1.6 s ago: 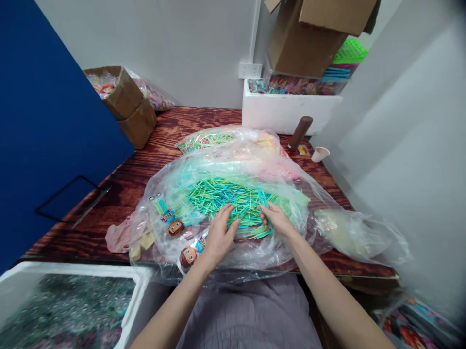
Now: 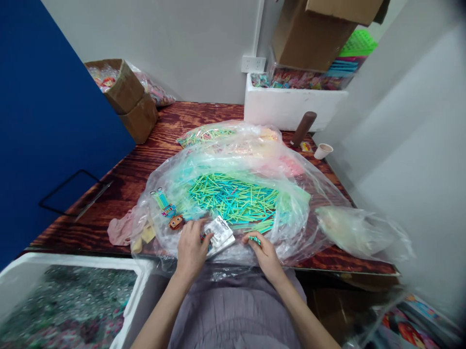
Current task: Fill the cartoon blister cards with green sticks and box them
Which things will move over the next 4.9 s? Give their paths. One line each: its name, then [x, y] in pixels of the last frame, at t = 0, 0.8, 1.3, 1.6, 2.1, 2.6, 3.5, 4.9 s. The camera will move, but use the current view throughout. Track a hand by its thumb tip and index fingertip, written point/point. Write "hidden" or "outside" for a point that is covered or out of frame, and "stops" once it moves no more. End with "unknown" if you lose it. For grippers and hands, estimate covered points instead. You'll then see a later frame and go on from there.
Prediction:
bunch of green and blue sticks: [255, 240] [255, 240] [255, 240] [255, 232] [250, 200] [235, 205] hidden hidden
cartoon-printed clear packet: [210, 239] [204, 243] [202, 245] [200, 245] [203, 246] [216, 247] [215, 263] [149, 197]
large clear plastic bag of green sticks: [232, 201] [232, 201] [232, 201] [232, 201] [232, 201] [232, 201] [232, 201] [225, 192]
left hand: [210, 231]/[207, 222] [200, 223]/[202, 231] [202, 227]/[205, 230] [200, 228]/[204, 231] [210, 229]/[215, 231] [220, 231]/[225, 232] [225, 243]/[229, 238] [171, 205]/[163, 190]
right hand: [249, 238]/[245, 242] [249, 240]/[244, 242] [249, 239]/[244, 242] [249, 233]/[245, 232] [245, 198]/[246, 203] [239, 193]/[238, 195] [223, 232]/[220, 242] [236, 157]/[237, 161]

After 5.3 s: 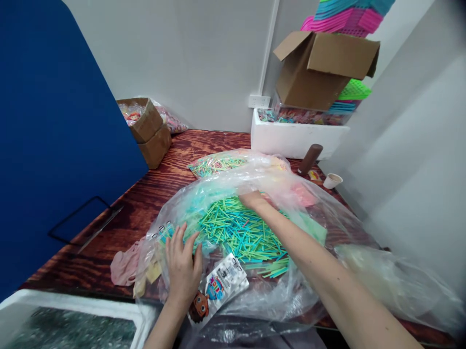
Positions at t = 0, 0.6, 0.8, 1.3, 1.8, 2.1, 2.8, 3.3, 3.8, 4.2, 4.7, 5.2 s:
bunch of green and blue sticks: hidden hidden hidden hidden hidden hidden [256, 217] [257, 261] [259, 267] [257, 264] [272, 285] [282, 274]
left hand: [199, 244]/[200, 234] [209, 235]/[214, 226] [210, 221]/[216, 211] [206, 216]/[204, 205] [211, 239]/[212, 227] [215, 251]/[217, 238] [223, 286]/[228, 271] [251, 251]/[250, 235] [253, 246]/[253, 226] [250, 263]/[254, 251] [224, 282]/[221, 267] [244, 286]/[246, 281]

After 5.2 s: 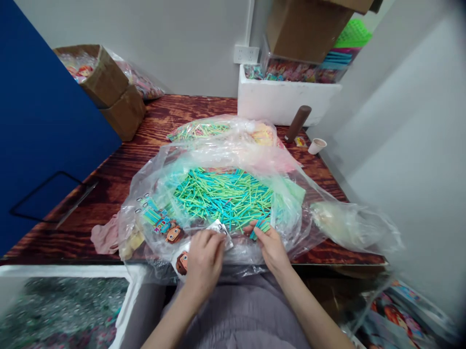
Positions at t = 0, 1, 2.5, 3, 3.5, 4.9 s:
bunch of green and blue sticks: [259, 229] [260, 231] hidden hidden [314, 260] [233, 220]
left hand: [223, 241]/[226, 237] [252, 231]/[252, 232] [219, 235]/[215, 242] [101, 230]/[106, 227] [115, 226]/[110, 236] [197, 243]/[203, 236]

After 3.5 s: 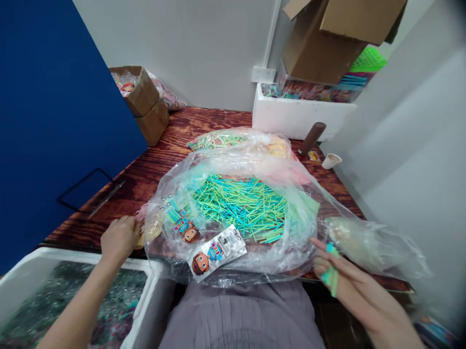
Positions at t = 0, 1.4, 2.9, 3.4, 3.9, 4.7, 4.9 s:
bunch of green and blue sticks: [331, 270] [247, 225] [273, 244] hidden hidden [267, 242] [267, 243]
single pink stick: hidden hidden [256, 183] [237, 115] hidden hidden hidden
left hand: [139, 221]/[133, 229] [215, 243]/[221, 236] [252, 176]/[253, 180] [230, 112]/[229, 114] [233, 134]/[233, 133] [225, 243]/[221, 232] [226, 242]/[221, 233]
right hand: [330, 257]/[326, 243] [243, 220]/[247, 225] [271, 238]/[266, 236] unknown

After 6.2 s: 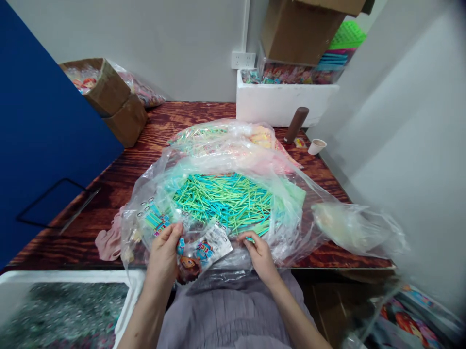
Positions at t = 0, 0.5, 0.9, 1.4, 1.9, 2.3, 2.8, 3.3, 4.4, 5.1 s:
bunch of green and blue sticks: [250, 240] [273, 216] [249, 220] [246, 218] [263, 219] [254, 220] [239, 216] [241, 218] [230, 236] [239, 236]
cartoon-printed clear packet: [183, 255] [190, 256] [187, 262] [196, 258] [194, 261] [213, 261] [227, 269] [229, 272] [227, 249] [235, 238]
left hand: [183, 224]/[181, 234] [188, 235]/[186, 239] [188, 240]/[190, 246] [188, 247]/[195, 250] [189, 247]/[191, 248] [211, 249]/[216, 250] [223, 256]/[227, 254] [225, 258]/[228, 255] [225, 244]/[227, 235] [232, 240]/[229, 232]
right hand: [245, 240]/[239, 241] [266, 216]/[265, 215] [241, 211]/[244, 217] [236, 207]/[245, 210] [259, 207]/[264, 209] [249, 210]/[253, 208] [238, 207]/[238, 200] [246, 207]/[244, 208] [238, 233]/[238, 210] [254, 232]/[244, 218]

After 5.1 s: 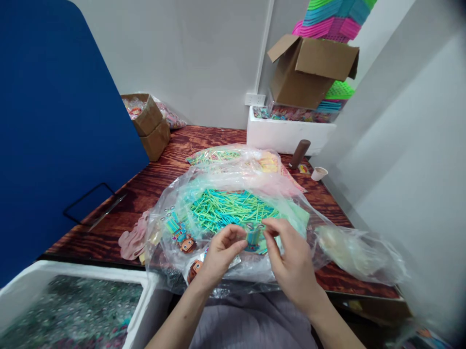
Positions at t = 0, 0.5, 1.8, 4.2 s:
bunch of green and blue sticks: [255, 238] [249, 244] [212, 241] [175, 222]
cartoon-printed clear packet: [248, 245] [244, 256] [210, 255] [180, 231]
left hand: [248, 242]/[245, 237] [251, 246]/[251, 249] [208, 236]/[208, 237] [212, 260]/[220, 266]
right hand: [267, 236]/[260, 223] [255, 240]/[251, 236] [252, 240]/[246, 224] unknown

